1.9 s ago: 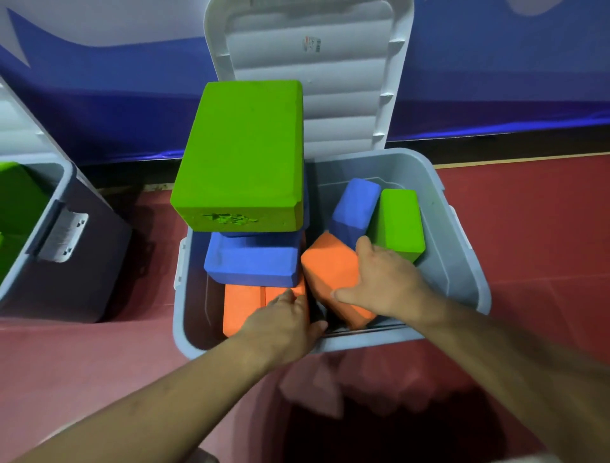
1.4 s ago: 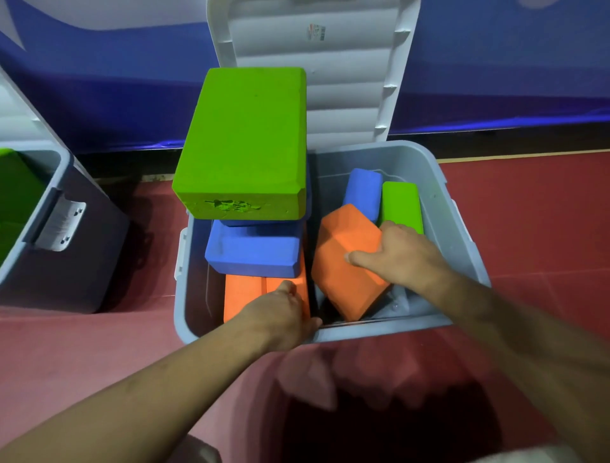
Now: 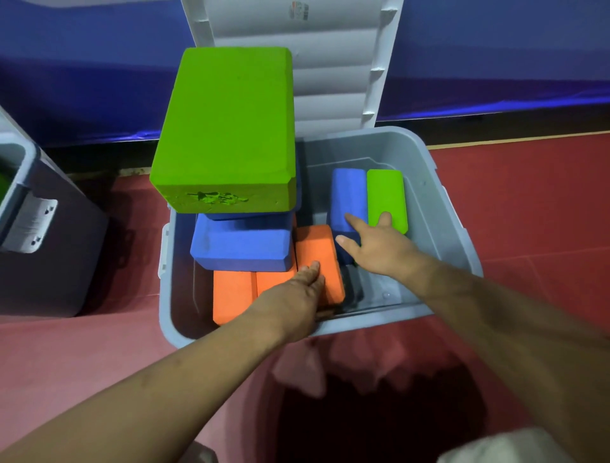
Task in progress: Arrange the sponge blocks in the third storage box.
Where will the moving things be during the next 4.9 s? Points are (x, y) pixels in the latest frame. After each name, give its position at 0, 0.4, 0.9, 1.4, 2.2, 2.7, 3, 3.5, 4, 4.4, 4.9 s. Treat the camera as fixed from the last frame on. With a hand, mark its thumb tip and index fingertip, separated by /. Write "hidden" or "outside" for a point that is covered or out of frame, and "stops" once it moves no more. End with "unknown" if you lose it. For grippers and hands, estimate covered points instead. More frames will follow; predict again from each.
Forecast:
blue sponge block: (349, 199) (346, 216) (363, 265) stops
green sponge block: (387, 200) (387, 200) (387, 200) (387, 200) (394, 249) (399, 260) (399, 265) stops
chipped green sponge block: (229, 127) (229, 127) (229, 127) (229, 127) (229, 127) (229, 127) (229, 127) (268, 28) (397, 145) (344, 158) (329, 157)
left hand: (307, 299)/(323, 263) (309, 301)/(325, 262) (316, 305)/(322, 268) (333, 280)/(327, 266) (332, 289)/(357, 254) (345, 276)/(354, 260) (285, 116)/(289, 91) (264, 117)/(249, 75) (327, 258)/(320, 252) (320, 306)/(326, 278) (310, 288)/(314, 284)
right hand: (339, 238)/(349, 214) (333, 243)/(353, 235) (354, 266)/(388, 234) (357, 273)/(368, 256) (384, 267)/(417, 219) (383, 252)/(414, 237) (334, 141)/(347, 163) (314, 93)/(325, 92) (428, 96)/(469, 69) (330, 107)/(382, 77) (311, 123)/(349, 96)

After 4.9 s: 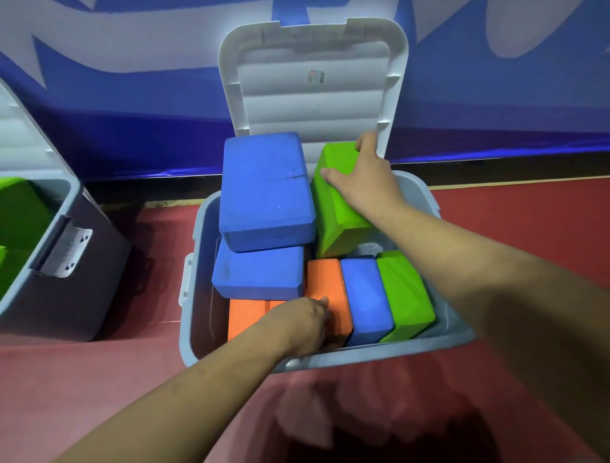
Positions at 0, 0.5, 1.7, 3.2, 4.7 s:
chipped green sponge block: (341, 199) (332, 209) (322, 218) (323, 229) (323, 229)
blue sponge block: (267, 190) (267, 190) (267, 190) (314, 135) (349, 226)
left hand: (322, 319)/(325, 316) (317, 326)/(327, 314) (311, 325)/(339, 297) (318, 209)/(304, 187) (344, 304)/(337, 261)
right hand: (326, 170)/(359, 148) (308, 180)/(342, 152) (305, 231)/(325, 226) (338, 140)/(360, 116) (345, 231)/(362, 204)

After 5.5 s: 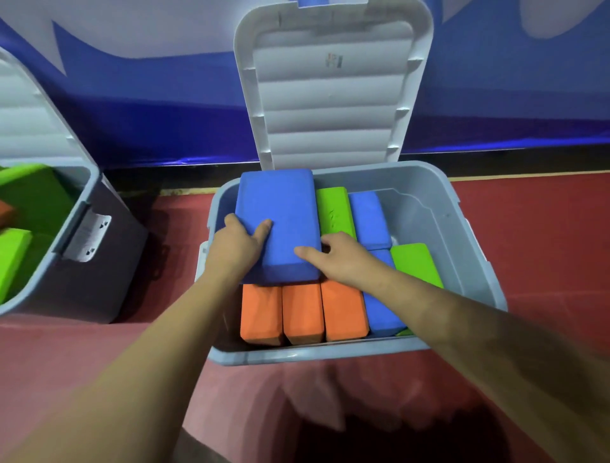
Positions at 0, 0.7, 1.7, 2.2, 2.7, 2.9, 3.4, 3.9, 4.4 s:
blue sponge block: (278, 224) (408, 149) (419, 201) (401, 202) stops
left hand: (266, 219)/(238, 225) (353, 292)/(332, 235) (346, 299)/(332, 234) (300, 241)/(286, 212) (301, 247)/(282, 219) (316, 230)/(296, 207) (348, 228)/(336, 202) (349, 227)/(339, 202) (310, 234)/(303, 204)
right hand: (294, 250)/(307, 259) (416, 117)/(457, 89) (427, 169)/(441, 179) (384, 223)/(401, 198) (377, 231)/(394, 204) (380, 228)/(395, 203) (376, 228)/(392, 206) (369, 236)/(376, 209) (370, 238)/(374, 215)

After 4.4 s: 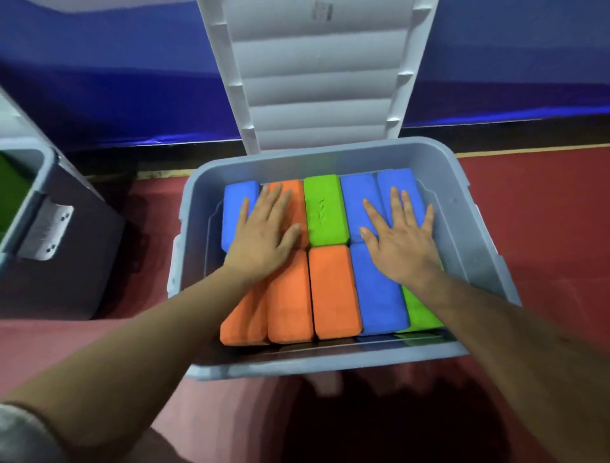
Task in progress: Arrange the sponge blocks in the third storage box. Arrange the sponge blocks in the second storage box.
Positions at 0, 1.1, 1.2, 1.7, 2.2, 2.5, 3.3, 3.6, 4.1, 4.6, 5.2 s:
left hand: (297, 226)/(289, 191) (277, 215)/(261, 179) (248, 194)/(232, 160) unknown
right hand: (365, 229)/(371, 201) (360, 215)/(378, 191) (362, 183)/(389, 162) unknown

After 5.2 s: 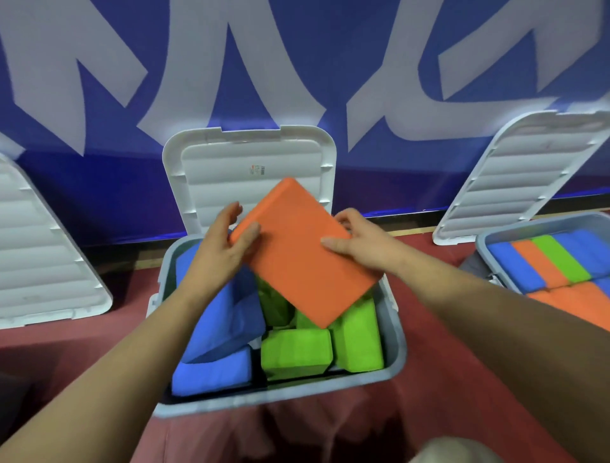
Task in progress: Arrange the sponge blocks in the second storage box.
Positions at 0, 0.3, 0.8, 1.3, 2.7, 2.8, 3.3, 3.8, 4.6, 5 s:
orange sponge block: (303, 250) (365, 283) (362, 283) (364, 286) (370, 305) stops
blue sponge block: (221, 305) (223, 293) (225, 291) (240, 266) (366, 238) (369, 240) (370, 247) stops
blue sponge block: (213, 373) (213, 373) (213, 373) (213, 373) (213, 373) (213, 373) (213, 373) (213, 373) (208, 368) (198, 345)
left hand: (258, 224)/(242, 206) (238, 270)/(213, 257) (216, 287)/(185, 286) (222, 263)/(208, 278) (351, 230)/(344, 228) (351, 232)/(333, 223) (252, 240)/(254, 242) (205, 314)/(201, 303) (185, 301)/(216, 282) (198, 284)/(204, 286)
right hand: (318, 239)/(332, 225) (379, 266)/(380, 275) (374, 259)/(394, 260) (354, 270)/(391, 261) (392, 222)/(385, 236) (395, 220)/(389, 237) (341, 192)/(354, 173) (245, 332)/(250, 309) (225, 384)/(225, 342) (211, 349)/(214, 311)

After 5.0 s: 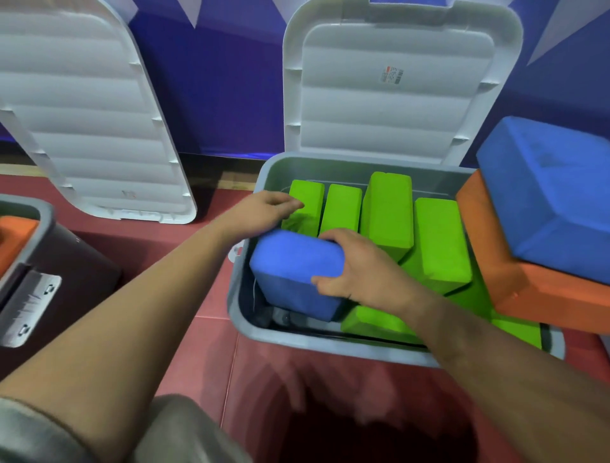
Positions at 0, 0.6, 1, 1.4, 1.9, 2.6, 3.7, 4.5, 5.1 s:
blue sponge block: (298, 272) (305, 256) (299, 257) (283, 273) (293, 291) stops
green sponge block: (383, 323) (383, 323) (383, 323) (383, 323) (383, 323) (357, 294) (340, 282) (327, 291) (329, 292)
left hand: (302, 204)/(305, 209) (283, 243)/(301, 189) (293, 206)/(313, 202) (279, 249)/(287, 234) (324, 222)/(303, 201) (312, 229)/(304, 204) (303, 235)/(303, 201) (332, 248)/(316, 209) (339, 254)/(316, 213)
right hand: (312, 280)/(318, 239) (306, 232)/(334, 208) (310, 225)/(327, 221) (290, 280)/(302, 265) (340, 257)/(352, 259) (340, 298)/(359, 258) (323, 246)/(371, 240) (323, 290)/(327, 288) (329, 290)/(332, 296)

